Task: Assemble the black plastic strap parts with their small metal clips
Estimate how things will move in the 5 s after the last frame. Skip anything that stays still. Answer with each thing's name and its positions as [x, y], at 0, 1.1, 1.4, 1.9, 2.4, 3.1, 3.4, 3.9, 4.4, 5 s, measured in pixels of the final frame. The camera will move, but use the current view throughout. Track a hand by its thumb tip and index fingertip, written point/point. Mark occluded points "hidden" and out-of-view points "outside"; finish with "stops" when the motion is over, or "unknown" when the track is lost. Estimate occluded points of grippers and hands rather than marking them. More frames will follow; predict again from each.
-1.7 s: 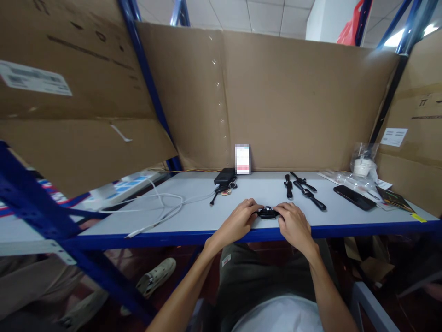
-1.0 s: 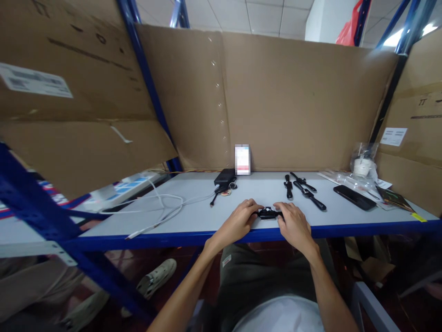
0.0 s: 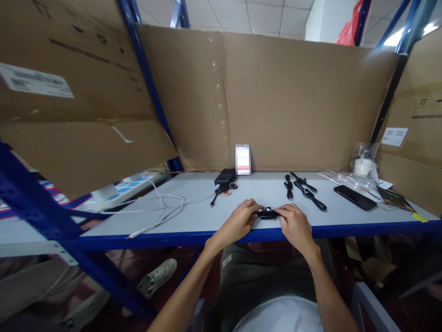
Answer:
left hand: [254, 214]/[266, 210] [254, 214]/[262, 213] [254, 214]/[262, 213] [253, 215]/[261, 214] [254, 214]/[261, 214] [254, 214]/[261, 214] [253, 214]/[260, 214] [254, 214]/[260, 214] [254, 214]/[260, 214] [253, 216]/[256, 216]

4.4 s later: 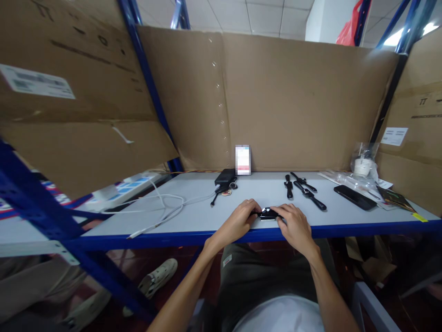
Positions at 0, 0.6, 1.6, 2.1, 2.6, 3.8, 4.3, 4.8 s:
black watch-style strap: [268, 214] [263, 215] [278, 185] stops
right hand: [279, 217]/[268, 208] [280, 216]/[273, 203] [202, 314]/[201, 311] [291, 265]/[294, 275] [305, 259]/[312, 266] [313, 266]/[318, 269] [304, 267]/[304, 273] [298, 257]/[297, 253]

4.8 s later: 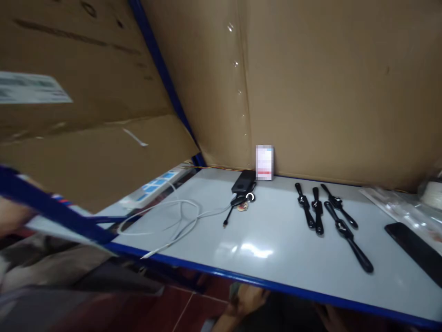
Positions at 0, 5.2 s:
right hand: [318, 299]/[316, 289] [352, 198]/[348, 197]

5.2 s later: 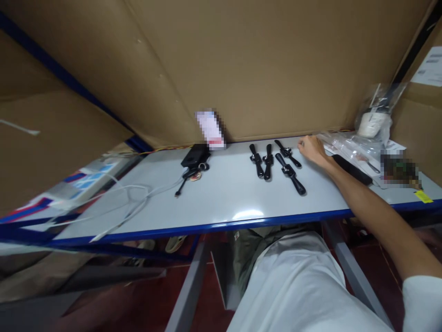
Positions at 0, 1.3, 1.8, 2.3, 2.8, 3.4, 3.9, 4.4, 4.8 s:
black watch-style strap: [287, 152] [283, 151] [287, 150] [301, 134] [293, 142] [288, 150] stops
black watch-style strap: [289, 172] [289, 172] [289, 172] [289, 172] [273, 171] [254, 170] [259, 171] stops
right hand: [297, 146]/[296, 146] [278, 152]/[287, 151] [283, 154]/[286, 149] [295, 138]/[298, 135] [289, 143]/[292, 138] [255, 172]/[254, 166] [259, 174]/[264, 171] [255, 173]/[261, 169] [261, 172]/[269, 173]

